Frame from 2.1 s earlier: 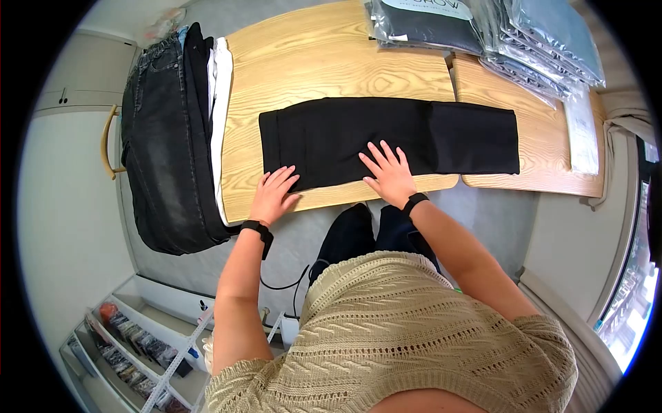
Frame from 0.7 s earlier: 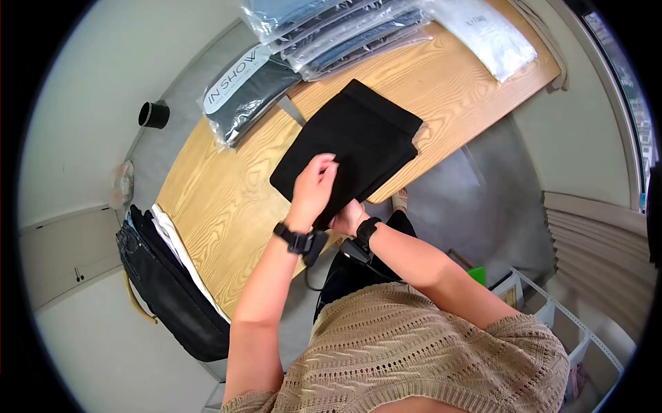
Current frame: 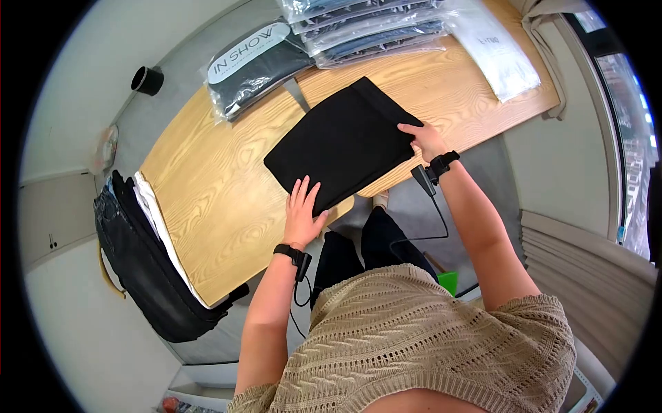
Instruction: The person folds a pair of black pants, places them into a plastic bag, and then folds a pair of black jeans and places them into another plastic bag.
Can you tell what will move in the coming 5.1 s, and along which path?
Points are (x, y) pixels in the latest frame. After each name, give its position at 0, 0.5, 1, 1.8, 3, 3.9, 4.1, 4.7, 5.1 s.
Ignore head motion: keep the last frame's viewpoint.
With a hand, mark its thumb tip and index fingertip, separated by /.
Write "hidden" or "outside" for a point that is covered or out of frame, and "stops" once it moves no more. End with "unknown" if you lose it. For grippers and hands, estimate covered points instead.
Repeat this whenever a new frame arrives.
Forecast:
black pants: (344, 142) (298, 166) (261, 208) (261, 208) (278, 199) (337, 158) (335, 158) (329, 158) (331, 149)
left hand: (324, 209)/(317, 181) (226, 244)/(218, 213) (220, 271)/(202, 263) unknown
right hand: (398, 122)/(404, 125) (249, 190)/(260, 163) (272, 236)/(262, 224) (302, 214)/(283, 188) (288, 220)/(277, 203) (298, 213)/(294, 200) (303, 216)/(299, 204) (385, 141)/(389, 144) (384, 126)/(376, 126)

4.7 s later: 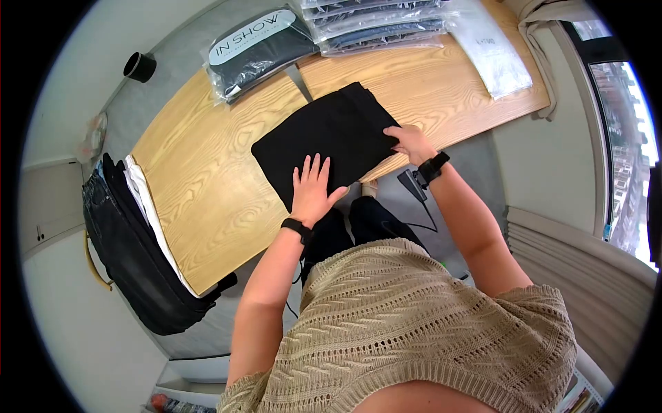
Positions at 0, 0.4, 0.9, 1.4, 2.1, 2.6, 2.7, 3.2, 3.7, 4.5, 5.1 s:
clear plastic zip bag: (490, 52) (490, 52) (490, 52) (490, 52) (490, 52) (490, 52) (490, 52) (490, 52) (490, 52) (488, 43) (490, 91)
left hand: (341, 184)/(325, 156) (338, 166)/(327, 140) (352, 168)/(332, 143) (329, 164)/(328, 145) (309, 187)/(307, 158) (293, 198)/(298, 168) (297, 201)/(301, 169) (306, 207)/(314, 173) (309, 203)/(312, 166) (307, 202)/(310, 165) (379, 143)/(386, 113)
right hand: (385, 127)/(387, 131) (385, 113)/(377, 113) (382, 149)/(363, 130) (382, 139)/(365, 130) (385, 135)/(367, 128) (388, 139)/(368, 128) (392, 144)/(370, 128) (470, 76)/(475, 71) (486, 75)/(485, 77) (489, 70)/(492, 75) (473, 111)/(475, 114)

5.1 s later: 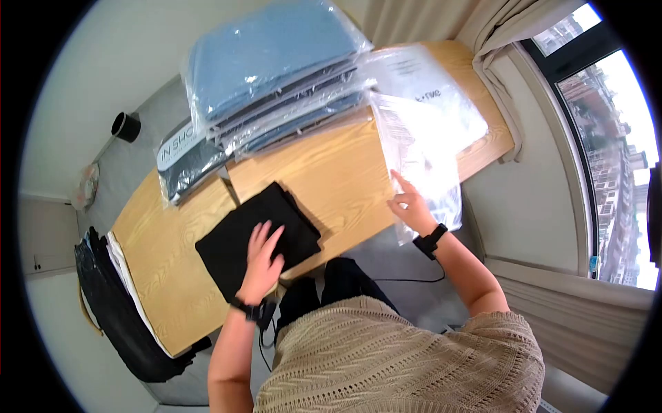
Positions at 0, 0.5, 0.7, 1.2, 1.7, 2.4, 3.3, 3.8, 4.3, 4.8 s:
black pants: (254, 240) (254, 240) (254, 240) (261, 238) (272, 231) (292, 237) (211, 288) stops
clear plastic zip bag: (419, 165) (330, 236) (267, 245) (184, 274) (178, 275) (168, 268) stops
left hand: (279, 256)/(281, 228) (287, 248)/(298, 234) (212, 275)/(211, 256) (152, 302)/(144, 292) (177, 307)/(176, 301) (246, 269)/(246, 262) (192, 335)/(196, 333) (192, 334)/(185, 328) (196, 334)/(189, 328) (196, 335)/(191, 328)
right hand: (390, 200)/(394, 202) (306, 296)/(310, 293) (293, 265)/(292, 258) (271, 235)/(273, 212) (285, 227)/(303, 209) (320, 243)/(320, 222) (203, 277)/(207, 265) (209, 284)/(196, 255) (210, 288)/(197, 267) (205, 284)/(211, 281)

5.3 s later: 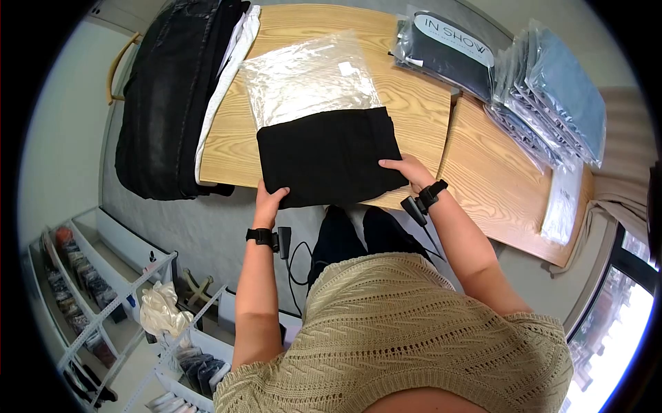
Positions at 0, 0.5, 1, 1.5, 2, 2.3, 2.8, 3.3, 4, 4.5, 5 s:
black pants: (329, 157) (349, 149) (353, 149) (358, 154) (411, 182) (412, 188) (392, 188) (383, 187) (384, 186) (381, 183) (379, 155)
clear plastic zip bag: (312, 85) (312, 85) (312, 85) (312, 85) (314, 116) (316, 116) (325, 104) (329, 107) (323, 104) (330, 97) (355, 102)
left hand: (287, 185)/(277, 171) (349, 183)/(331, 151) (371, 207)/(368, 164) (333, 191)/(334, 159) (296, 194)/(296, 186) (294, 189)/(299, 183) (312, 177)/(327, 151) (323, 183)/(345, 149) (349, 181)/(371, 152) (348, 169)/(365, 139) (374, 195)/(402, 175)
right hand: (382, 162)/(382, 153) (370, 172)/(377, 128) (375, 160)/(378, 149) (375, 168)/(374, 149) (431, 200)/(430, 171) (432, 207)/(431, 177) (409, 218)/(421, 179) (400, 210)/(403, 174) (398, 202)/(393, 168) (393, 201)/(387, 164) (397, 181)/(403, 148)

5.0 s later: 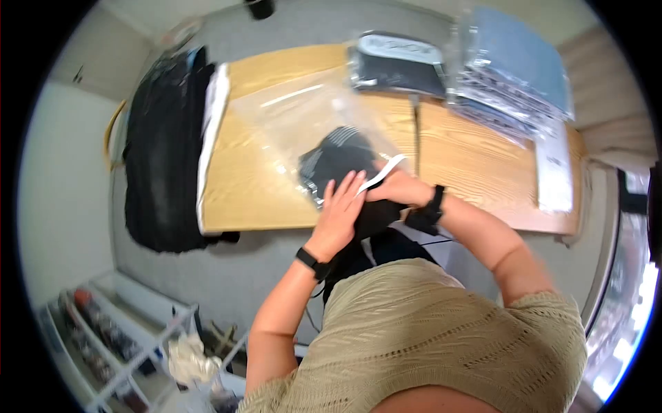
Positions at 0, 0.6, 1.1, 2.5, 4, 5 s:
black pants: (346, 176) (347, 147) (320, 168) (316, 163) (278, 126) (278, 122)
clear plastic zip bag: (316, 134) (323, 139) (315, 150) (312, 159) (290, 138) (302, 148)
left hand: (348, 211)/(366, 187) (340, 231)/(365, 211) (332, 223)/(346, 204) (306, 238)/(300, 234) (317, 218)/(311, 214) (356, 192)/(354, 181)
right hand: (365, 194)/(368, 163) (351, 179)/(357, 161) (345, 164)/(346, 154) (325, 193)/(303, 193) (279, 108)/(294, 84) (320, 114)/(326, 113)

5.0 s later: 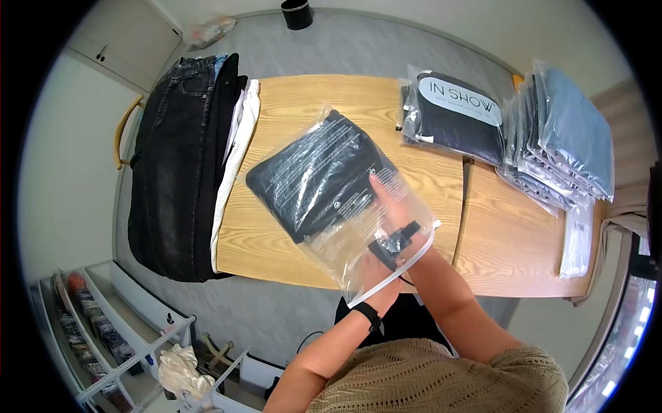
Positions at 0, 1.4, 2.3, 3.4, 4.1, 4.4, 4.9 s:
black pants: (319, 173) (308, 175) (304, 172) (305, 178) (298, 179) (298, 180) (293, 183)
clear plastic zip bag: (339, 201) (338, 194) (340, 197) (327, 206) stops
left hand: (396, 265)/(395, 253) (406, 292)/(400, 272) (398, 262)/(394, 255) (395, 266)/(392, 247) (373, 259)/(357, 240) (373, 262)/(358, 244) (375, 255)/(357, 238)
right hand: (373, 176)/(376, 170) (313, 148)/(315, 120) (346, 185)/(345, 152) (355, 174)/(350, 169) (347, 168)/(350, 173) (347, 174)/(355, 171) (332, 209)/(320, 183)

